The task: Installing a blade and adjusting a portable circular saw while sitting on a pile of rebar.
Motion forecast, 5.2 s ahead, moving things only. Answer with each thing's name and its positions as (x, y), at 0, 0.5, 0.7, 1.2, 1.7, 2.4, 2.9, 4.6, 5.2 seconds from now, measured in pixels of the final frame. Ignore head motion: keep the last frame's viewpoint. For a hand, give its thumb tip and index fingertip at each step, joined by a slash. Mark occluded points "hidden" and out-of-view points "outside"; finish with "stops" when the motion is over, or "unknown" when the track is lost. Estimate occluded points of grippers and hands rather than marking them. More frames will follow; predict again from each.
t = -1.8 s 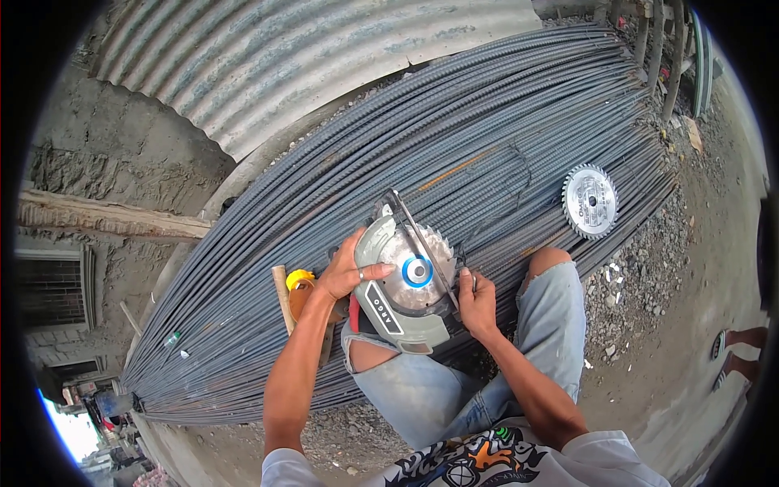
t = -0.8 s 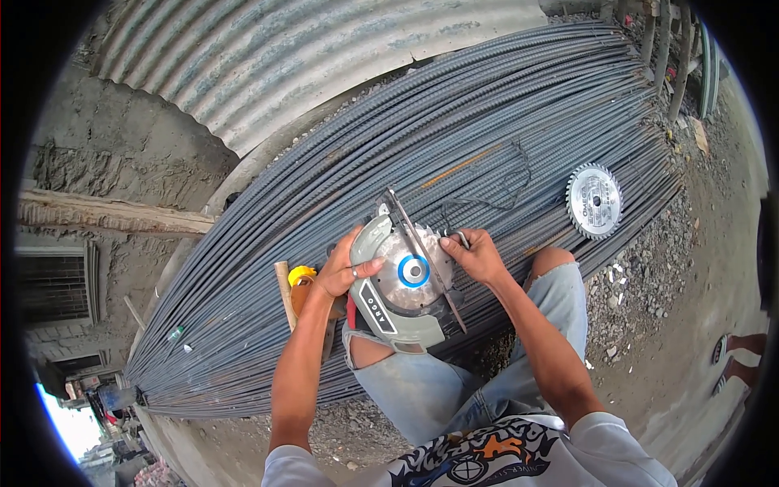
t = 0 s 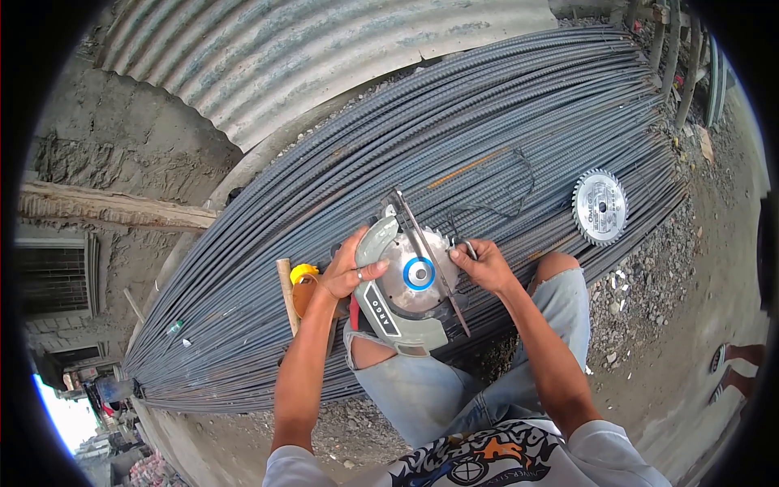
grey Argo circular saw: (396, 290) (398, 288) (401, 287) (386, 283) (389, 281) (385, 266) (399, 262) hidden (380, 280)
worn saw blade with blue center: (419, 273) (419, 272) (422, 270) (405, 266) (388, 254) (377, 239) (392, 241) (376, 248) (375, 253)
L-shaped wrench with black cord: (470, 250) (489, 297) (475, 318) (461, 309) (452, 277) (509, 204) (504, 186) (425, 207) (368, 188)
round silver flange washer: (420, 273) (420, 272) (424, 270) (406, 266) (388, 254) (377, 239) (393, 241) hidden (375, 253)
small dark arbor bolt: (421, 274) (421, 272) (425, 271) (407, 266) (387, 253) (377, 238) (394, 239) hidden (375, 251)
left hand: (387, 267)/(384, 239) (390, 270)/(390, 237) (395, 269)/(394, 237) (370, 253)/(378, 232) (344, 248)/(351, 229) (333, 246)/(341, 237) (350, 249)/(356, 238) unknown
right hand: (450, 252)/(461, 266) (470, 294)/(478, 310) (461, 318)/(471, 330) (448, 313)/(465, 319) (446, 290)/(460, 287) (503, 202)/(491, 215) (483, 187)/(493, 201) (410, 233)/(419, 227) (365, 217)/(375, 206)

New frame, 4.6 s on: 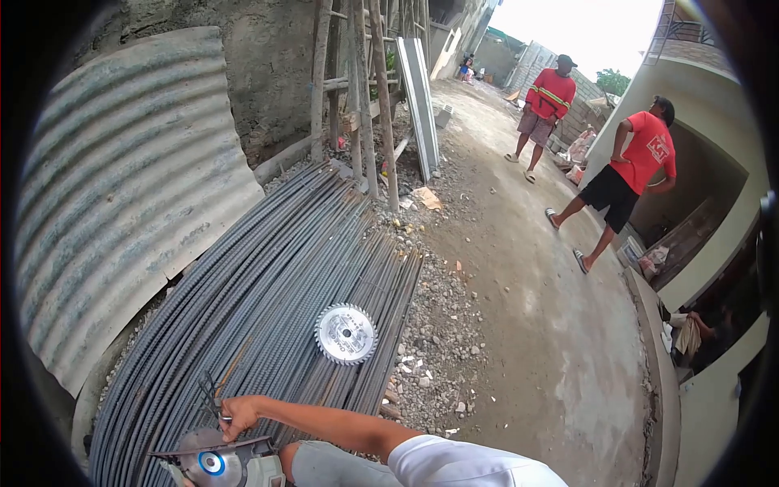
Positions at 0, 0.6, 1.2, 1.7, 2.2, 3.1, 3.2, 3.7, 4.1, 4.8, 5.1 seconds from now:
grey Argo circular saw: hidden (231, 484) (230, 471) (230, 463) (228, 462) (231, 456) (231, 455) (231, 455) (231, 462) (231, 471) (229, 470)
worn saw blade with blue center: (211, 461) (213, 465) (220, 455) (215, 449) (217, 446) (222, 441) (223, 440) (227, 442) (224, 445) (218, 457) (216, 455)
L-shaped wrench with black cord: (222, 414) (176, 417) (228, 393) (304, 352) (278, 376) (225, 414) (230, 412) (230, 408) (231, 405) (215, 434) (231, 433)
round silver flange washer: hidden (213, 465) (216, 457) (215, 448) (217, 445) hidden hidden hidden hidden (217, 456) (215, 454)
small dark arbor bolt: hidden (212, 464) (216, 455) (214, 446) (216, 443) hidden hidden hidden hidden hidden (221, 448)
right hand: (225, 440)/(228, 431) (187, 440)/(190, 429) (217, 421)/(235, 418) (307, 355)/(293, 344) (275, 386)/(290, 392) (215, 418)/(232, 428) (216, 416)/(231, 426) (208, 414)/(233, 425) (217, 424)/(235, 415) (218, 457)/(198, 430) (205, 430)/(223, 409)

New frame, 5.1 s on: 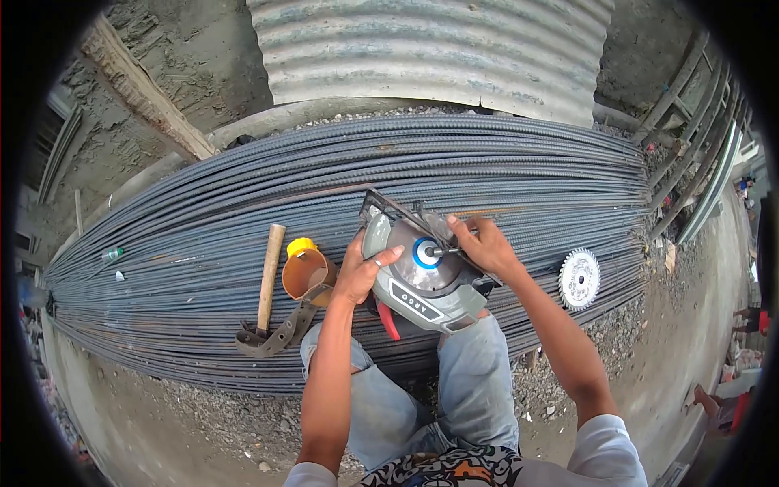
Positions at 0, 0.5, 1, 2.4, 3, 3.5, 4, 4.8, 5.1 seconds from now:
grey Argo circular saw: (421, 274) (424, 271) (422, 272) (402, 279) (391, 275) (406, 282) stops
worn saw blade with blue center: (427, 253) (428, 251) (428, 249) (410, 248) (401, 246) (415, 253) stops
L-shaped wrench with black cord: (443, 251) (454, 232) (519, 239) (507, 258) stops
left hand: (399, 250)/(392, 233) (399, 247)/(392, 231) (400, 243)/(397, 228) (377, 249)/(376, 232) (371, 246)/(369, 229) (386, 251)/(383, 234) stops
right hand: (446, 228)/(467, 229) (452, 227)/(464, 230) (533, 232)/(527, 236) (411, 248)/(419, 252) (409, 254)/(410, 249) (416, 269)/(415, 248) (423, 268)/(422, 245) (423, 282)/(418, 255) (425, 275)/(419, 246)

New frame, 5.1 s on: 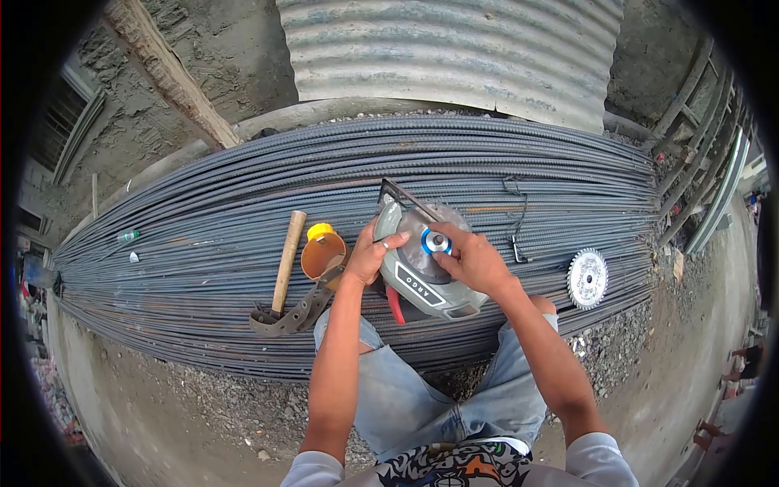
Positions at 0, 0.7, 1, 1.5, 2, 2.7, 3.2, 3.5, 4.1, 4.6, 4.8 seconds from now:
grey Argo circular saw: (421, 264) (423, 264) (424, 266) (411, 267) (409, 266) (405, 266) (403, 267) (415, 268) (408, 265) stops
worn saw blade with blue center: (435, 240) (434, 241) (434, 241) (419, 237) (422, 234) (419, 234) (412, 235) (419, 245) (413, 243) (427, 233) (413, 248)
round silver flange washer: (436, 241) (436, 241) (435, 241) hidden hidden hidden hidden (420, 245) hidden hidden hidden
left hand: (406, 235)/(405, 220) (404, 236)/(402, 220) (403, 236)/(401, 219) (393, 235)/(391, 221) (390, 232)/(390, 220) stops
right hand: (439, 260)/(435, 233) (435, 256)/(433, 233) (434, 254)/(434, 235) (426, 240)/(427, 236) (415, 235)/(417, 234) (420, 236)/(422, 230) (414, 242)/(416, 242) (429, 248)/(425, 237) (422, 234)/(421, 233) (409, 242)/(408, 241) (430, 227)/(426, 222)

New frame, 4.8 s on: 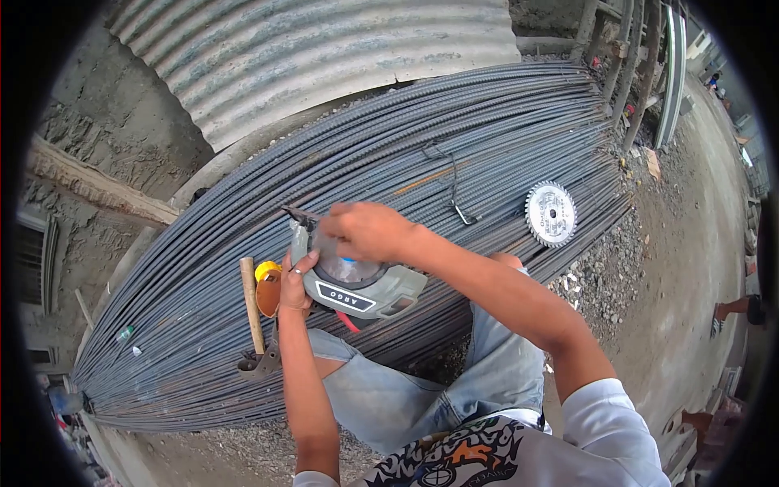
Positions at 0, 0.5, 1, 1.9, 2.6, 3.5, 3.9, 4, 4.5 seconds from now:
worn saw blade with blue center: (347, 256) (356, 247) (355, 250) (359, 246) (358, 249) (386, 213) (440, 175) (466, 166) (487, 154)
round silver flange washer: hidden (355, 247) (353, 249) (364, 258) (362, 259) (383, 221) (435, 178) (460, 168) (481, 150)
left hand: (314, 252)/(316, 235) (317, 252)/(318, 240) (315, 253)/(318, 242) (320, 253)/(321, 240) (317, 255)/(317, 240) (312, 256)/(314, 239) (304, 257)/(307, 241) (303, 258)/(306, 242) (303, 264)/(303, 246)
right hand: (343, 235)/(340, 229) (366, 205)/(387, 218) (363, 211)/(376, 228) (373, 209)/(385, 227) (377, 214)/(377, 231) (421, 198)/(410, 209) (476, 175)/(462, 184) (496, 169)/(482, 178) (505, 165)/(495, 174)

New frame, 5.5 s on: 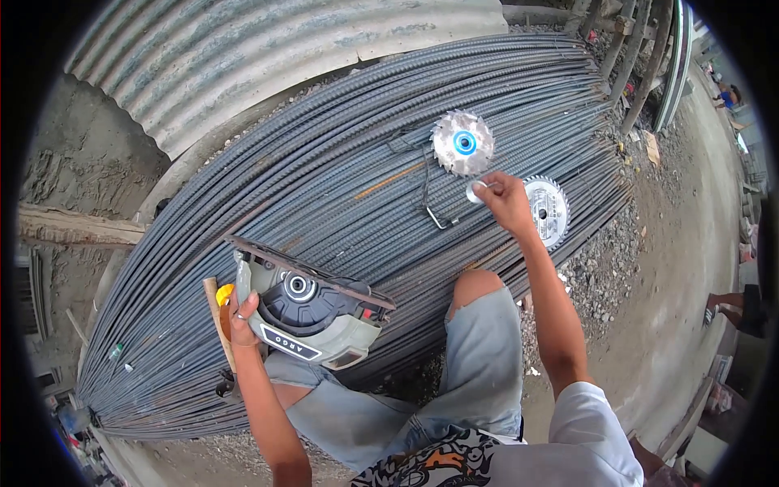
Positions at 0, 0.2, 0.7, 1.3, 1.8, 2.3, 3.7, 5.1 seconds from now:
shiny printed saw blade: (544, 213) (544, 213) (544, 213) (544, 213) (544, 213) (544, 213) (544, 213) (388, 180)
round silver flange washer: (476, 191) (503, 246) (495, 248) stops
left hand: (251, 296)/(252, 274) (248, 293)/(249, 273) (249, 291)/(251, 271) (249, 291)/(252, 271) (254, 295)/(254, 269) (263, 297)/(264, 268) (254, 287)/(258, 264) (264, 282)/(271, 264)
right hand: (472, 184)/(477, 184) (505, 238)/(505, 241) (511, 240)/(509, 238) (521, 253)/(519, 244) (518, 237)/(514, 229) (422, 178)/(430, 177) (585, 226)/(584, 243) (428, 174)/(431, 184)

